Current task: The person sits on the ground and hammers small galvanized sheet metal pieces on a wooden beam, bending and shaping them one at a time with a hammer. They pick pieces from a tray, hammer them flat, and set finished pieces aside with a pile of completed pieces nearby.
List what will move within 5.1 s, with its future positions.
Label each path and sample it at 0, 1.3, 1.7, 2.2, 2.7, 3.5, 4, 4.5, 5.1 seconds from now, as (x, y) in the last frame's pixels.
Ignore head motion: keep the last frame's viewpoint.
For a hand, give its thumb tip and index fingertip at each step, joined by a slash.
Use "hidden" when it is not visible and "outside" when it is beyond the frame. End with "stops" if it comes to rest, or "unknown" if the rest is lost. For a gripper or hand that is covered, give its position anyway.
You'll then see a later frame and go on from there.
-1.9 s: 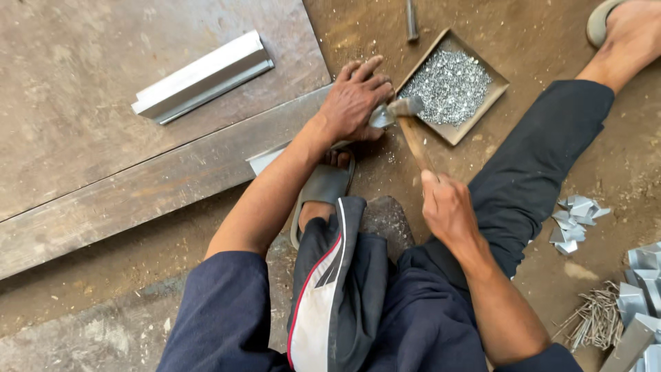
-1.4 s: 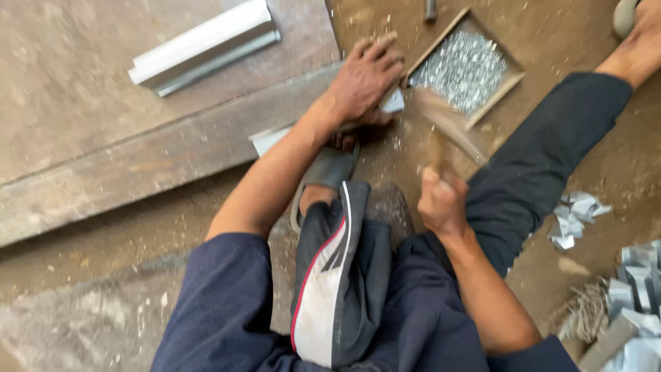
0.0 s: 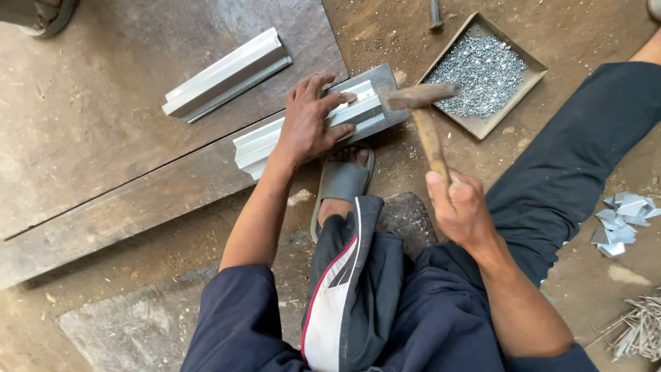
wooden-handled hammer: (431, 139) (422, 199) stops
folded galvanized metal channel: (308, 129) (291, 143) (291, 147) (296, 144) stops
small sheet metal end cap: hidden hidden hidden (618, 260) (620, 266) (440, 203) (437, 217) (434, 188) (431, 135)
left hand: (349, 131)/(350, 97) (318, 192)/(317, 190) (334, 146)/(322, 116) (342, 145)/(330, 123) (359, 191)/(358, 169) (438, 213)/(442, 198) (440, 222)/(434, 214) (435, 196)/(436, 183) (363, 152)/(352, 117)
right hand: (434, 174)/(437, 190) (343, 137)/(339, 145) (440, 159)/(447, 143) (626, 269)/(636, 273) (637, 269)/(637, 269) (466, 225)/(490, 206) (437, 237)/(448, 219) (437, 204)/(440, 182) (421, 146)/(432, 117)

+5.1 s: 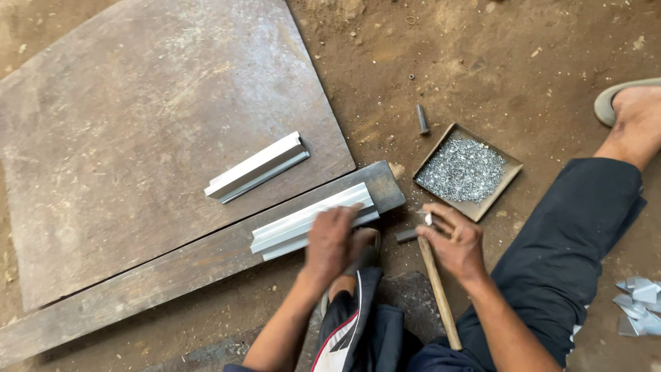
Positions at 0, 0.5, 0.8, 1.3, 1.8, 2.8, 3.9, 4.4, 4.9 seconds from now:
wooden-handled hammer: (434, 277) (434, 277) (434, 277) (434, 277) (434, 277) (434, 277) (460, 194) (465, 250) (432, 283)
folded galvanized metal channel: (313, 222) (345, 213) (343, 214) (344, 215) (346, 215) (345, 210) (350, 201) (347, 198) (344, 194)
small sheet metal end cap: (428, 219) (410, 190) (406, 191) (407, 193) (409, 193) hidden hidden hidden hidden
left hand: (368, 233)/(358, 204) (376, 216)/(368, 192) (376, 214)/(370, 193) (376, 215)/(372, 197) (377, 215)/(371, 196) (377, 215)/(376, 189) (397, 181)/(398, 158) (395, 184)/(395, 155) (399, 176)/(407, 160)
right hand: (420, 229)/(427, 205) (407, 200)/(404, 183) (403, 202)/(400, 184) (405, 202)/(402, 184) (408, 202)/(404, 187) (404, 217)/(418, 203) (445, 212)/(456, 227) (449, 256)/(466, 279) (451, 188)/(457, 177)

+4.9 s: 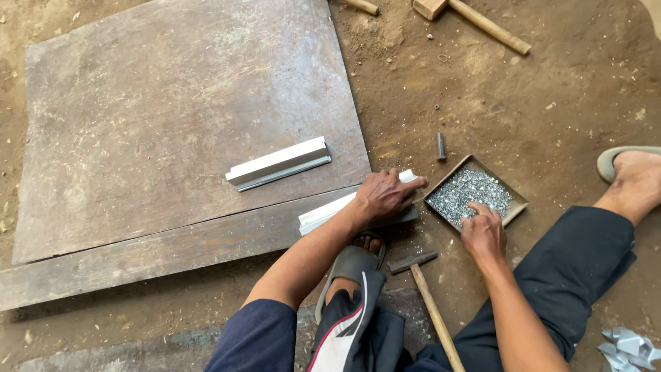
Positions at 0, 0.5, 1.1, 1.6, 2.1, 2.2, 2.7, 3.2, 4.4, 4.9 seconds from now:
wooden-handled hammer: (430, 305) (430, 305) (430, 305) (430, 305) (430, 306) (433, 308) (435, 223) (444, 221) (500, 239) (470, 291)
folded galvanized metal channel: (356, 205) (356, 204) (355, 196) (357, 190) (356, 199) (356, 198) (356, 200) (357, 198) (352, 194) (365, 245)
left hand: (415, 194)/(425, 181) (418, 189)/(425, 178) (426, 179)/(427, 174) (421, 164)/(419, 178) (420, 175)/(419, 185) (420, 175)/(420, 186) (420, 175)/(419, 178) (420, 174)/(421, 174) (409, 189)/(413, 171) (408, 239)/(425, 221)
right hand: (460, 214)/(467, 206) (462, 204)/(465, 215) (440, 224)/(441, 221) (408, 193)/(407, 190) (416, 312)/(435, 320) (425, 320)/(436, 333) (439, 249)/(439, 264) (444, 245)/(442, 265) (497, 267)/(478, 285) (461, 295)/(463, 316)

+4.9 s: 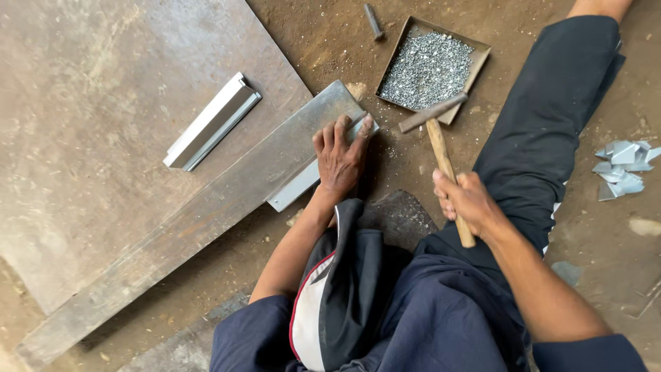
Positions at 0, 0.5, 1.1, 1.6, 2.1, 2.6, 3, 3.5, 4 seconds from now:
wooden-handled hammer: (444, 165) (432, 127) (429, 180) (429, 180) (429, 180) (429, 180) (429, 180) (429, 180) (414, 145)
left hand: (362, 141)/(370, 115) (358, 141)/(369, 115) (358, 142)/(368, 116) (354, 142)/(368, 114) (362, 161)/(377, 136) (354, 152)/(368, 124) (357, 142)/(356, 112) (366, 138)/(363, 100) (368, 135)/(363, 95)
right hand: (436, 173)/(444, 192) (430, 133)/(437, 152) (433, 92)/(435, 90) (424, 92)/(420, 93) (373, 118)/(370, 113) (372, 110)/(365, 103) (366, 114)/(368, 98) (378, 124)/(387, 103) (425, 168)/(425, 174)

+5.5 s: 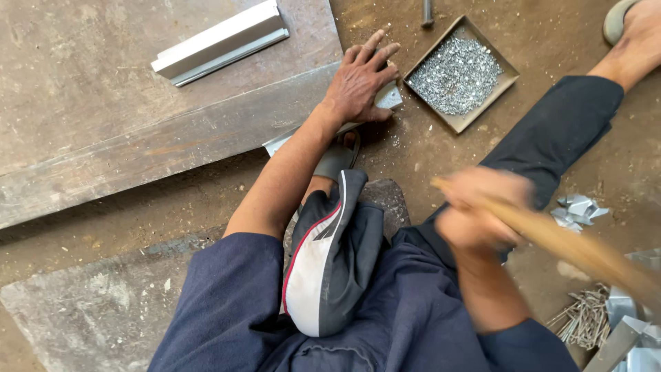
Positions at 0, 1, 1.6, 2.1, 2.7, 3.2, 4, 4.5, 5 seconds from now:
wooden-handled hammer: (558, 240) (403, 188) stops
folded galvanized metal channel: (333, 122) (432, 77) outside hidden hidden hidden hidden hidden hidden
folded galvanized metal channel: (219, 41) (219, 41) (219, 41) (219, 41) (215, 30) (203, 18) (377, 87) (286, 93) (274, 99)
left hand: (390, 115)/(398, 71) (441, 119)/(426, 53) (364, 183)/(381, 165) (372, 176)/(385, 164) (264, 29)/outside (236, 23)/outside (380, 98)/(372, 76) (314, 111)/(325, 72) (306, 114)/(306, 84)
right hand: (456, 181)/(445, 184) (381, 173)/(420, 131) (639, 351)/(643, 362) outside (402, 190)/(401, 188) (404, 162)/(403, 158) (370, 111)/(376, 88) (496, 164)/(496, 163) (558, 233)/(566, 242)

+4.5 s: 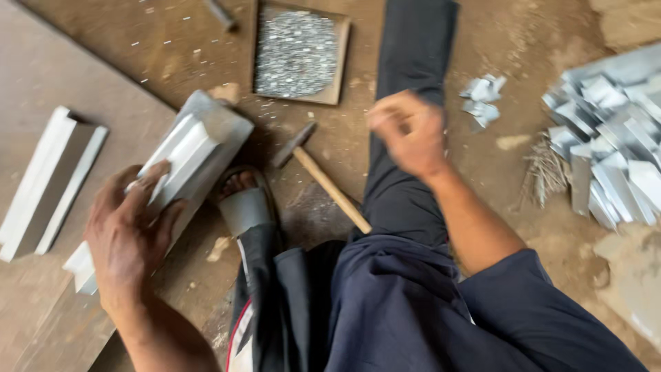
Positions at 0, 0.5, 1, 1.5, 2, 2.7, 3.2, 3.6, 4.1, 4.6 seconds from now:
folded galvanized metal channel: (153, 196) (156, 198) (153, 191) (153, 191) (153, 191) (153, 191) (153, 191) (153, 191) (153, 191) (185, 165)
small sheet metal end cap: hidden (485, 121) (429, 155) (297, 159) (314, 174) (299, 177) (272, 167) (272, 141) (255, 136) (253, 95)
left hand: (188, 200)/(164, 163) (194, 191)/(169, 167) (251, 203)/(242, 179) (299, 181)/(294, 174) (299, 185)/(297, 168) (290, 183)/(271, 141) (291, 168)/(255, 116) (270, 143)/(268, 138) (262, 149)/(248, 136) (220, 150)/(194, 130)
right hand: (382, 122)/(382, 119) (479, 124)/(490, 125) (447, 153)/(437, 155) (305, 182)/(299, 144) (318, 181)/(304, 169) (305, 186)/(296, 168) (290, 174)/(282, 159) (277, 153)/(269, 136) (268, 142)/(255, 124) (261, 109)/(244, 86)

